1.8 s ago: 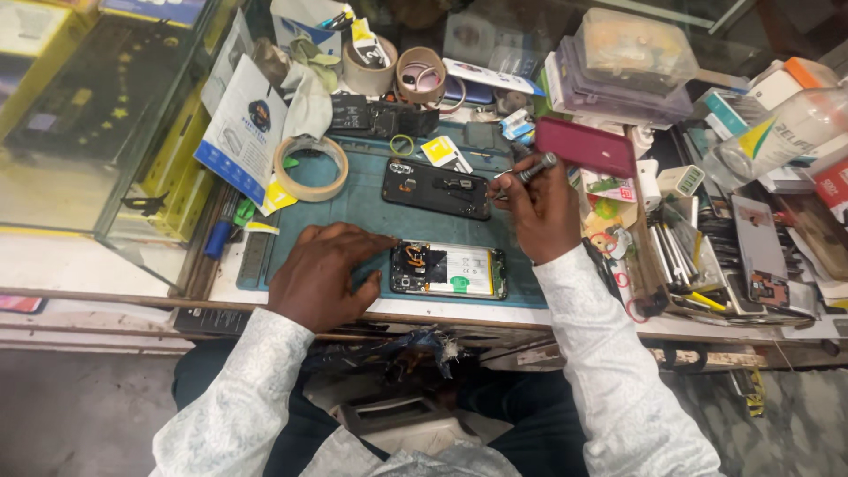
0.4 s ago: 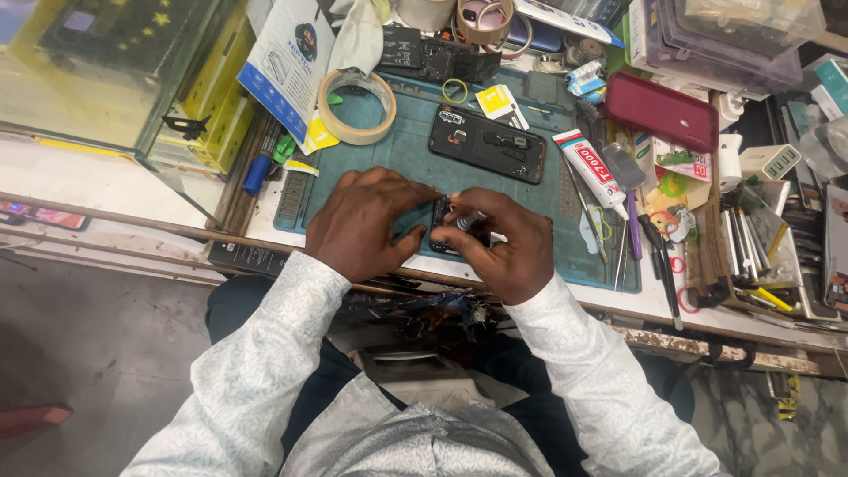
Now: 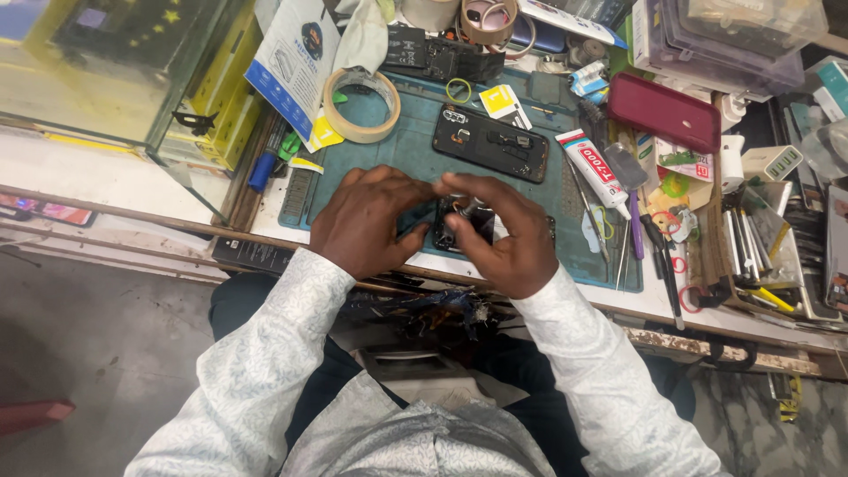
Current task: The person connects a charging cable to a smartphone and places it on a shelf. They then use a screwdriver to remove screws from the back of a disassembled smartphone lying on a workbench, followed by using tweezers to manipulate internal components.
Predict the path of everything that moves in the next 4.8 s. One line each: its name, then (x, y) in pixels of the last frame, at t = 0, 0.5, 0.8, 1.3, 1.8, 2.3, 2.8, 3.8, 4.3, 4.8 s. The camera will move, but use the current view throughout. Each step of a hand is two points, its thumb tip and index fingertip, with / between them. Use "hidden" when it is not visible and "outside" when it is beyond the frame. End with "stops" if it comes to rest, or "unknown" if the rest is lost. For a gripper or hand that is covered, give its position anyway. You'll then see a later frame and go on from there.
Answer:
small grey precision screwdriver: (469, 216) (459, 217) (461, 217) (462, 217) (469, 211) (595, 134) (578, 131) (502, 192) stops
right hand: (448, 227)/(444, 176) (482, 229)/(449, 172) (473, 229)/(450, 173) (482, 224)/(456, 167) (456, 228)/(468, 157) (567, 142)/(596, 111) (571, 124)/(585, 120) (482, 204)/(509, 146) (474, 207)/(500, 155) (476, 206)/(506, 150)

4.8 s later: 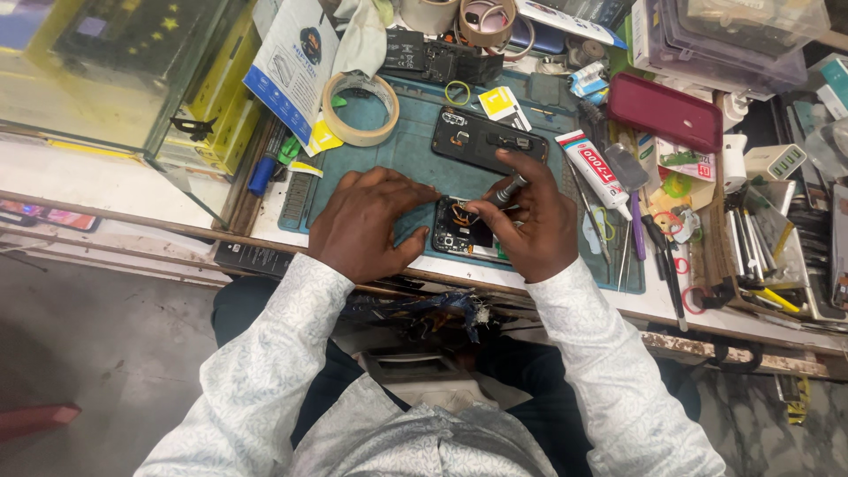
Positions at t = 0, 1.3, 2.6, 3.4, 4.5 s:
right hand: (474, 206)/(503, 151) (474, 205)/(495, 149) (482, 208)/(476, 153) (506, 206)/(494, 145) (508, 209)/(492, 153)

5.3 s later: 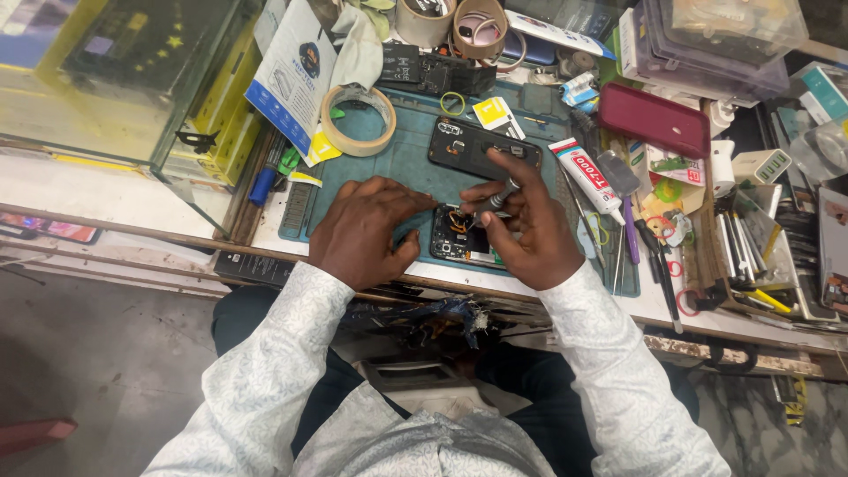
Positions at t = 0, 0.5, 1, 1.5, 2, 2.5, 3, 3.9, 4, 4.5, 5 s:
small grey precision screwdriver: (494, 201) (551, 156) (569, 139) (502, 178) (463, 202) stops
left hand: (410, 242)/(427, 204) (407, 240)/(427, 203) (406, 239)/(427, 203) (414, 240)/(429, 203) (423, 248)/(429, 205) (421, 247)/(424, 208) (422, 245)/(430, 204) (426, 256)/(432, 206) stops
right hand: (487, 217)/(494, 151) (531, 169)/(562, 116) (556, 138)/(566, 132) (482, 195)/(513, 135) (445, 218)/(460, 163) (445, 226)/(445, 179) (466, 214)/(453, 160) (473, 221)/(453, 163) (469, 220)/(453, 165) (473, 226)/(449, 165) (480, 226)/(454, 165)

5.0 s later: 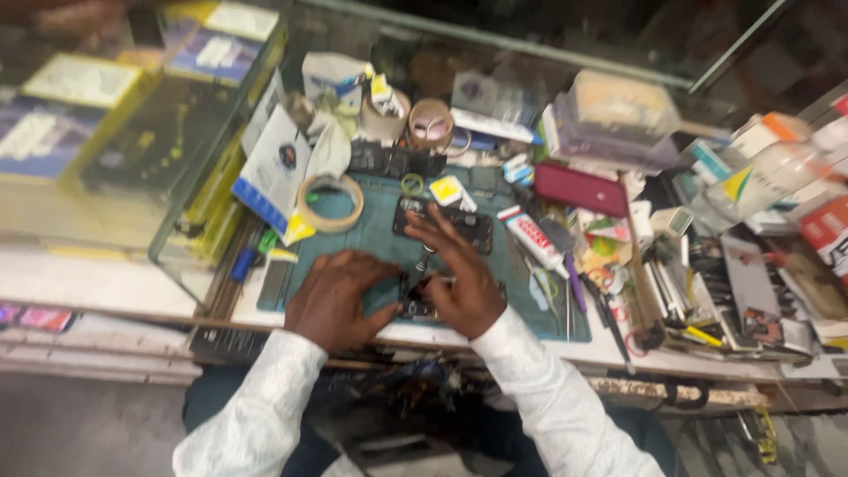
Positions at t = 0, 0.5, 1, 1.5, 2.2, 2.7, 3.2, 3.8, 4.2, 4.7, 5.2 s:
small grey precision screwdriver: (421, 266) (420, 263) (421, 266) (425, 262) (505, 203) (507, 205) (474, 217) (441, 240) (442, 242) (446, 243) (451, 240)
left hand: (394, 311)/(397, 269) (390, 305)/(394, 265) (389, 302)/(394, 267) (386, 296)/(392, 267) (384, 294)/(391, 266) (383, 293)/(391, 267) (396, 306)/(390, 266) stops
right hand: (437, 281)/(409, 231) (435, 272)/(411, 229) (440, 274)/(407, 229) (421, 277)/(418, 223) (490, 209)/(501, 194) (496, 200)/(505, 196) (462, 227)/(482, 185) (431, 248)/(440, 206) (426, 251)/(440, 210) (418, 251)/(444, 216) (435, 247)/(441, 206)

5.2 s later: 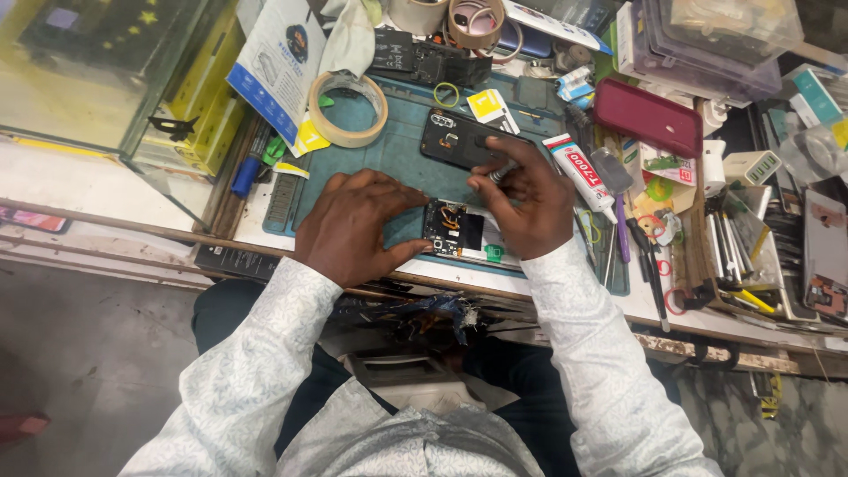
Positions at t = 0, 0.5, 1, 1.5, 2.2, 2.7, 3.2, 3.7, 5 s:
small grey precision screwdriver: (494, 178) (492, 175) (492, 175) (484, 183) (488, 177) (487, 178) (485, 183) (490, 177) (568, 138)
right hand: (474, 183)/(489, 134) (475, 182)/(485, 130) (499, 189)/(491, 133) (489, 192)/(478, 140) (504, 189)/(489, 131) (500, 190)/(486, 135) (498, 192)/(477, 139) (485, 196)/(494, 125) (550, 139)/(559, 133)

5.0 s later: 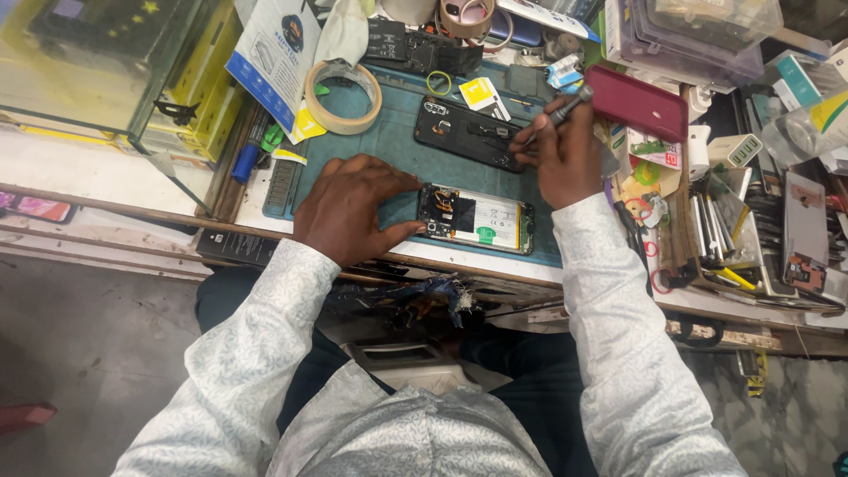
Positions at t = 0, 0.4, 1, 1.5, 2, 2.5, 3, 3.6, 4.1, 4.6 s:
small grey precision screwdriver: (558, 117) (480, 133) (457, 149) (449, 156) (451, 149) stops
right hand: (540, 117)/(548, 112) (468, 144)/(494, 84) (441, 163)/(456, 109) (434, 166)/(440, 120) (455, 159)/(448, 103) (466, 162)/(446, 100) (462, 161)/(445, 105) (459, 157)/(448, 103) (462, 164)/(446, 106) (449, 166)/(451, 104)

